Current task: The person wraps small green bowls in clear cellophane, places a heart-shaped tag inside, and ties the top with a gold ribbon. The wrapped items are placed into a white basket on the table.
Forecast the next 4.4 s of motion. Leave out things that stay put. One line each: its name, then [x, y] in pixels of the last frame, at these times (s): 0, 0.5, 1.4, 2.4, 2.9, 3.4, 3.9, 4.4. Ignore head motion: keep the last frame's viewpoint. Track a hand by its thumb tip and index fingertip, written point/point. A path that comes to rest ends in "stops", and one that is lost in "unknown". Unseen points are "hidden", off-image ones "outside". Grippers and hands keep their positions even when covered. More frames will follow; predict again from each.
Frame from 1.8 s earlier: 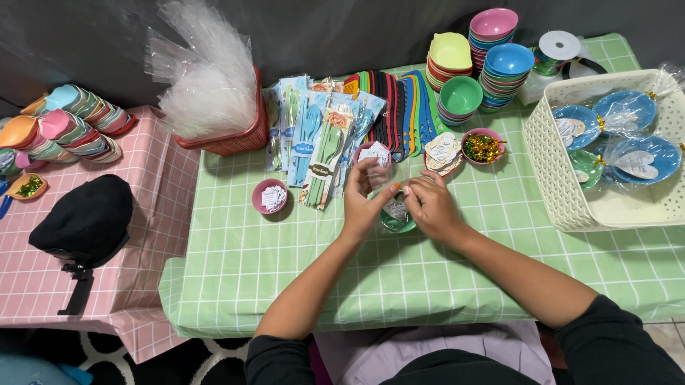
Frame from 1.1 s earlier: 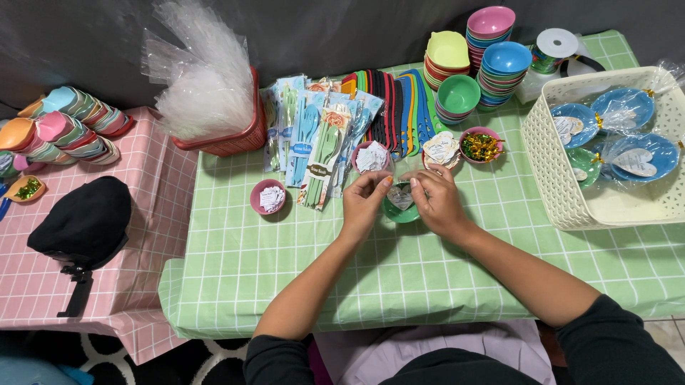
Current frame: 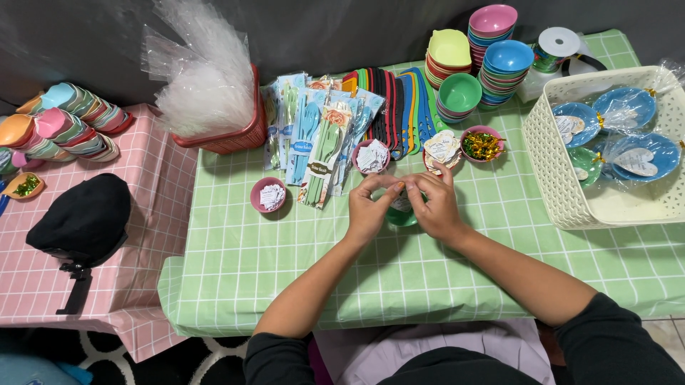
left hand: [403, 186]/[399, 180] [400, 184]/[399, 183] [402, 185]/[399, 182] [400, 187]/[399, 184] [402, 189]/[402, 186] [391, 179]/[392, 171] [390, 180]/[388, 172] [401, 188]/[402, 187]
right hand: [408, 182]/[400, 184] [405, 186]/[399, 190] [409, 182]/[407, 194] [409, 183]/[407, 191] [405, 189]/[408, 192] [407, 187]/[409, 195] [402, 189]/[404, 194] [408, 185]/[414, 196]

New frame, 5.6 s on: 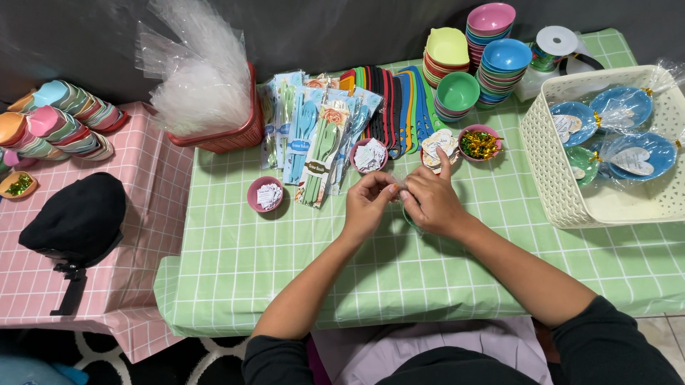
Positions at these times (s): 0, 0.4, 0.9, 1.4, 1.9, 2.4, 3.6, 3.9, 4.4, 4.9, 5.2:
cellophane-wrapped green bowl with heart tag: [409, 215] [410, 216] [414, 223] [420, 233] [411, 209] [410, 212] stops
gold ribbon tie: hidden hidden hidden hidden hidden hidden hidden hidden [488, 129] [459, 144] [410, 181]
left hand: [396, 186]/[395, 183] [401, 185]/[396, 174] [406, 196]/[414, 199] [409, 222]/[413, 215] [400, 199]/[405, 191] [397, 197]/[402, 190] [396, 193]/[401, 189] stops
right hand: [401, 190]/[410, 197] [405, 187]/[408, 195] [402, 193]/[386, 185] [398, 212]/[406, 206] [477, 129]/[480, 127] [480, 151]/[477, 142] [483, 141]/[482, 135] [486, 137]/[485, 130] [492, 131]/[494, 127] [464, 145]/[461, 137] [416, 178]/[415, 171]

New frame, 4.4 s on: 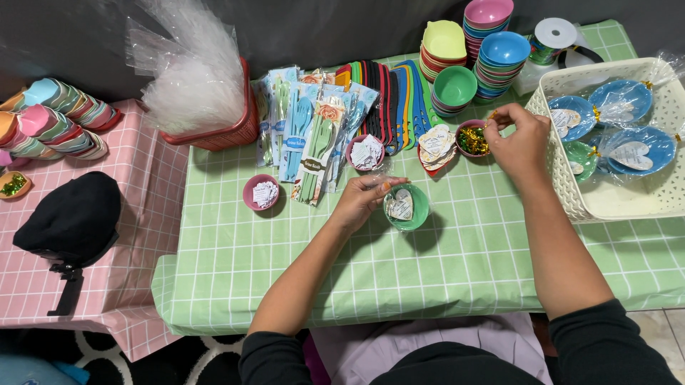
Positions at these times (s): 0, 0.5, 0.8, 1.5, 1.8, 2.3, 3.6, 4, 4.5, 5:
gold ribbon tie: [487, 122] [458, 137] [409, 175] [393, 178] [403, 178] stops
left hand: [394, 185]/[399, 179] [392, 182]/[397, 177] [395, 185]/[399, 180] [392, 182]/[394, 176] [399, 189]/[401, 182] [397, 188]/[400, 181] [399, 185]/[404, 181] [398, 193]/[405, 192] stops
right hand: [491, 123]/[493, 119] [463, 138]/[460, 130] [415, 172]/[413, 165] [399, 183]/[397, 178] [405, 178]/[406, 175] [409, 174]/[409, 172] [407, 177]/[413, 180] [411, 172]/[413, 168] [412, 170]/[414, 165] [413, 171]/[420, 169]

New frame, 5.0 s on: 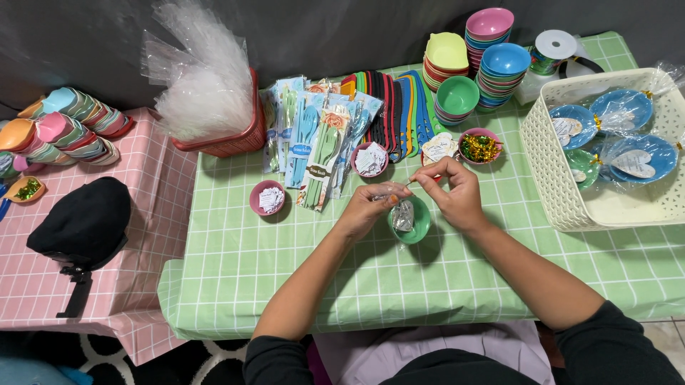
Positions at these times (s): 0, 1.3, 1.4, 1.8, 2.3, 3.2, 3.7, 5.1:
cellophane-wrapped green bowl with heart tag: [408, 219] [404, 214] [403, 214] [402, 218] [401, 227] [399, 206] [398, 205] [413, 211]
gold ribbon tie: [409, 182] [395, 193] [394, 193] [397, 196] [397, 192] [398, 185] [399, 189] hidden
left hand: [401, 198]/[406, 196] [398, 189]/[400, 182] [398, 189]/[399, 181] [396, 194]/[394, 175] [403, 205]/[397, 175] [393, 185]/[388, 176] [394, 187]/[394, 188] [415, 202]/[412, 193]
right hand: [415, 177]/[421, 176] [398, 197]/[401, 193] [400, 197]/[398, 195] [401, 197]/[400, 194] [400, 209]/[395, 192] [406, 190]/[405, 188] [409, 193]/[406, 190] [413, 178]/[413, 180]

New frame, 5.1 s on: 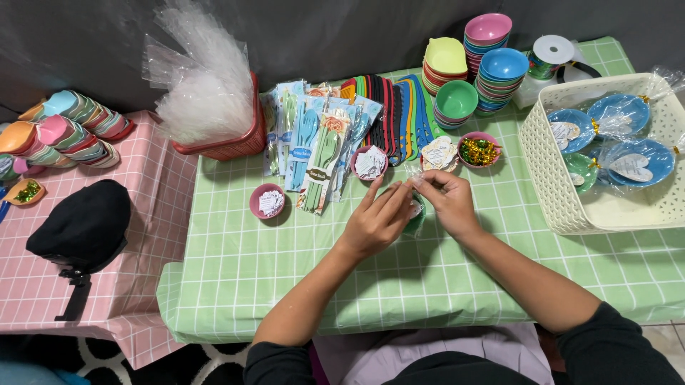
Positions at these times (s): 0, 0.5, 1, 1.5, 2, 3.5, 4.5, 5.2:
cellophane-wrapped green bowl with heart tag: [413, 213] [409, 206] [397, 207] [402, 216] [405, 223] [399, 209] [401, 222] [398, 235]
gold ribbon tie: hidden [411, 190] hidden hidden hidden hidden [392, 201] [389, 214]
left hand: [415, 204]/[412, 194] [408, 206]/[411, 195] [399, 192]/[400, 187] [409, 198]/[408, 193] [416, 203]/[417, 198] [393, 194]/[389, 185] [392, 185]/[386, 187] [392, 186]/[391, 193]
right hand: [412, 180]/[412, 182] [415, 179]/[410, 177] [408, 193]/[405, 170] [408, 187]/[412, 185] [418, 181]/[414, 180] [398, 190]/[400, 189] [397, 197]/[398, 195] [391, 214]/[393, 211]

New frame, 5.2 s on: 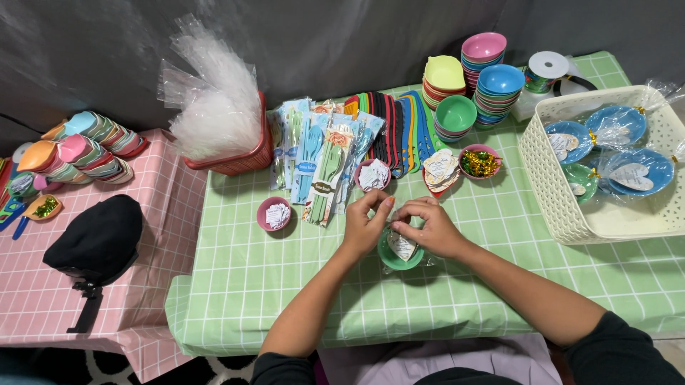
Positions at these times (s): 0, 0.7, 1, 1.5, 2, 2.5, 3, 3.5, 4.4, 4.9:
cellophane-wrapped green bowl with heart tag: [400, 247] [404, 244] [413, 239] [569, 148] [584, 175] stops
gold ribbon tie: [391, 226] [392, 223] [457, 194] [604, 128] hidden hidden hidden hidden hidden hidden
small green bowl: [456, 113] [456, 113] [456, 113] [456, 113] [456, 113] [456, 113] [455, 111] [456, 111] [432, 220] [427, 228]
left hand: [394, 198]/[393, 206] [389, 191]/[394, 196] [372, 185]/[383, 194] [389, 195]/[394, 202] [388, 193]/[392, 197] [391, 196]/[395, 198] [389, 192]/[391, 198] [390, 192]/[392, 198] [397, 203]/[398, 201] [238, 161]/[229, 150]
right hand: [393, 226]/[395, 223] [393, 223]/[391, 219] [403, 220]/[402, 216] [606, 132]/[621, 129] [604, 163]/[622, 162] [612, 146]/[632, 129] [455, 134]/[453, 122] [458, 134]/[459, 131] [423, 247]/[428, 235] [422, 249]/[425, 232]

